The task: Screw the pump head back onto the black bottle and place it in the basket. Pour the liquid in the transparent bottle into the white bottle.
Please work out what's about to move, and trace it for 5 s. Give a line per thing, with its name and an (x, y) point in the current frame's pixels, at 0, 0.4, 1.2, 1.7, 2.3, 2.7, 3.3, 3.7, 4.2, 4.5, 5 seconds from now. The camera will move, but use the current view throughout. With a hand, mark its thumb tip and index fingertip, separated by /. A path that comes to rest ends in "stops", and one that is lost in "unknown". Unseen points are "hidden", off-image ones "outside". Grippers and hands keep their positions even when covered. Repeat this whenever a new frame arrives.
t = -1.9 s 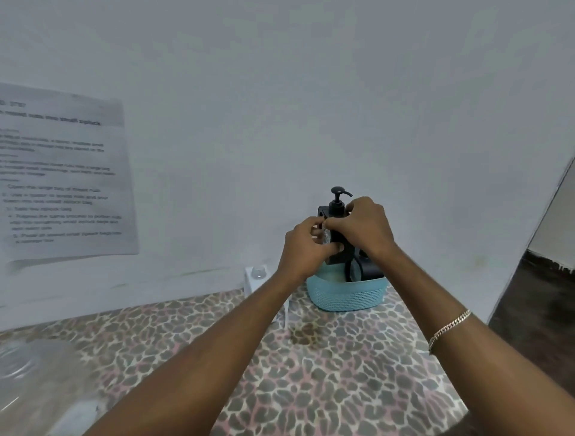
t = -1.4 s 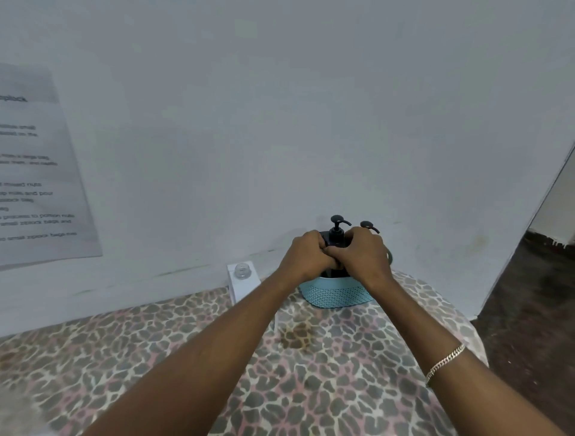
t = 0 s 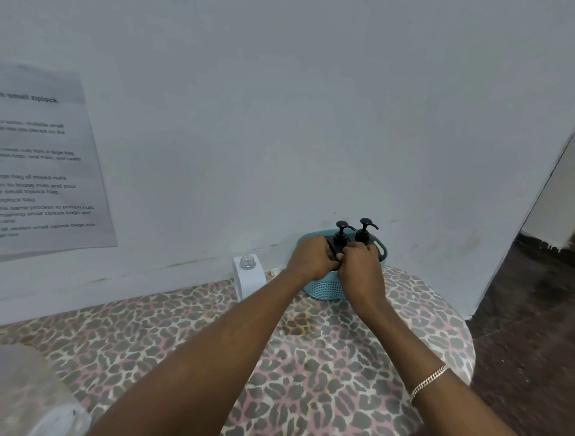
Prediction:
black pump bottle: (340, 253) (338, 253) (339, 266) stops
transparent plastic bottle: (31, 397) (31, 397) (31, 397) (31, 397) (31, 397) (41, 382) (81, 382) (45, 391) (39, 390) (42, 389) (41, 385)
white dispenser bottle: (250, 278) (250, 278) (251, 280) (238, 287) (190, 340) (190, 361) (194, 374) (186, 381) (184, 386) stops
left hand: (337, 263)/(326, 265) (330, 265)/(315, 245) (180, 353)/(167, 318) outside/(76, 402) outside outside outside/(17, 406) outside/(5, 404) outside/(11, 401) outside/(20, 399) outside/(20, 399)
right hand: (350, 260)/(344, 270) (339, 271)/(336, 262) (227, 297)/(266, 266) (218, 308)/(244, 290) (163, 383)/(193, 343) (165, 420)/(191, 370) (171, 435)/(197, 381) outside/(187, 385) outside/(182, 395) outside/(180, 398) outside/(177, 403)

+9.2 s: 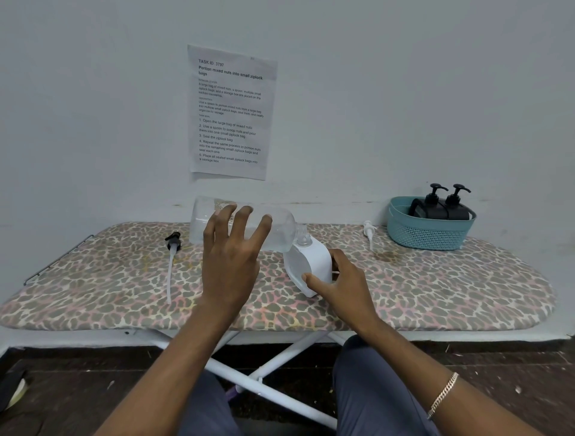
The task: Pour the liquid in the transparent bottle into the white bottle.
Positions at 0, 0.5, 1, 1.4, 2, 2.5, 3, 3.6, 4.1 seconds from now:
transparent plastic bottle: (246, 226) (247, 224) (247, 224) (249, 221) (251, 215) (255, 210) (261, 204) (270, 195) (278, 190)
left hand: (229, 249)/(255, 217) (231, 247)/(257, 216) (230, 248)/(256, 216) (230, 245)/(259, 215) (236, 234)/(264, 211) (241, 223)/(270, 207) (255, 210)/(276, 206) (270, 198)/(287, 201) (282, 195)/(293, 200)

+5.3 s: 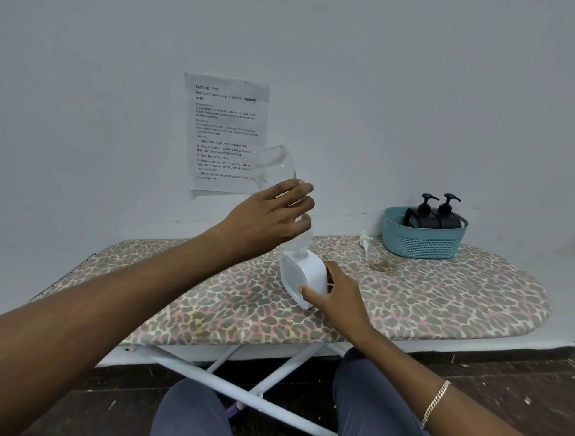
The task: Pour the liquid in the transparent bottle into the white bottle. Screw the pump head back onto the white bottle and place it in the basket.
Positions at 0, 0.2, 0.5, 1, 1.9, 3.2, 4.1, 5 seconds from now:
transparent plastic bottle: (283, 200) (284, 199) (277, 201) (259, 217) (251, 242) (251, 251) stops
white pump head: (365, 242) (365, 242) (365, 242) (365, 242) (365, 242) (365, 242) hidden (332, 181)
left hand: (293, 209)/(297, 213) (291, 210)/(298, 214) (280, 209)/(291, 211) (243, 228)/(271, 217) (248, 262)/(248, 231) (286, 264)/(268, 240) (334, 282)/(287, 256) (315, 291)/(295, 258)
right hand: (302, 285)/(314, 264) (302, 285)/(315, 266) (302, 285)/(315, 266) (303, 285)/(316, 266) (304, 284)/(317, 264) (306, 271)/(313, 260) (365, 240)/(366, 238) (328, 189)/(323, 188)

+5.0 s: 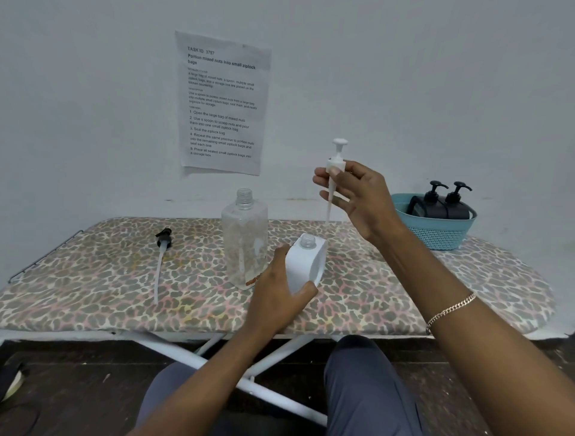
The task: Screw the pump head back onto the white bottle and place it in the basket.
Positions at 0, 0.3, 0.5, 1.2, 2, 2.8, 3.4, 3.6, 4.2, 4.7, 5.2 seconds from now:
white pump head: (337, 164) (324, 176) (319, 187) (314, 217) (310, 236) stops
right hand: (332, 172)/(326, 170) (321, 183)/(316, 178) (317, 196)/(311, 190) (314, 225)/(307, 220) (310, 240)/(307, 227) (307, 246)/(306, 231) (304, 245)/(311, 235) (305, 244)/(301, 231) stops

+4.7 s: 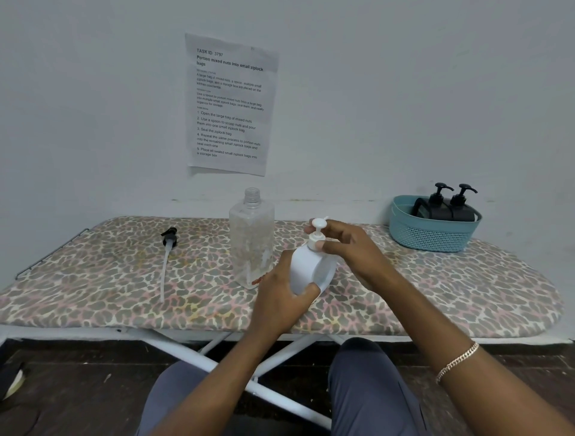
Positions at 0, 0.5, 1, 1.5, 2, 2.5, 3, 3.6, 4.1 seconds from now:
white dispenser bottle: (314, 269) (313, 269) (312, 269) (313, 270) (313, 269) (313, 270) (311, 270) (312, 270) (325, 267)
left hand: (315, 279)/(301, 249) (316, 281)/(303, 249) (314, 281)/(302, 250) (314, 281)/(303, 251) (316, 280)/(304, 251) (315, 279)/(303, 253) (316, 279)/(304, 254) (329, 283)/(310, 255) (316, 288)/(310, 276)
right hand: (315, 243)/(310, 226) (313, 243)/(309, 230) (309, 242)/(313, 229) (310, 245)/(314, 236) (316, 244)/(310, 233) (313, 246)/(312, 234) (311, 244)/(316, 230) (313, 246)/(320, 230) (308, 255)/(333, 257)

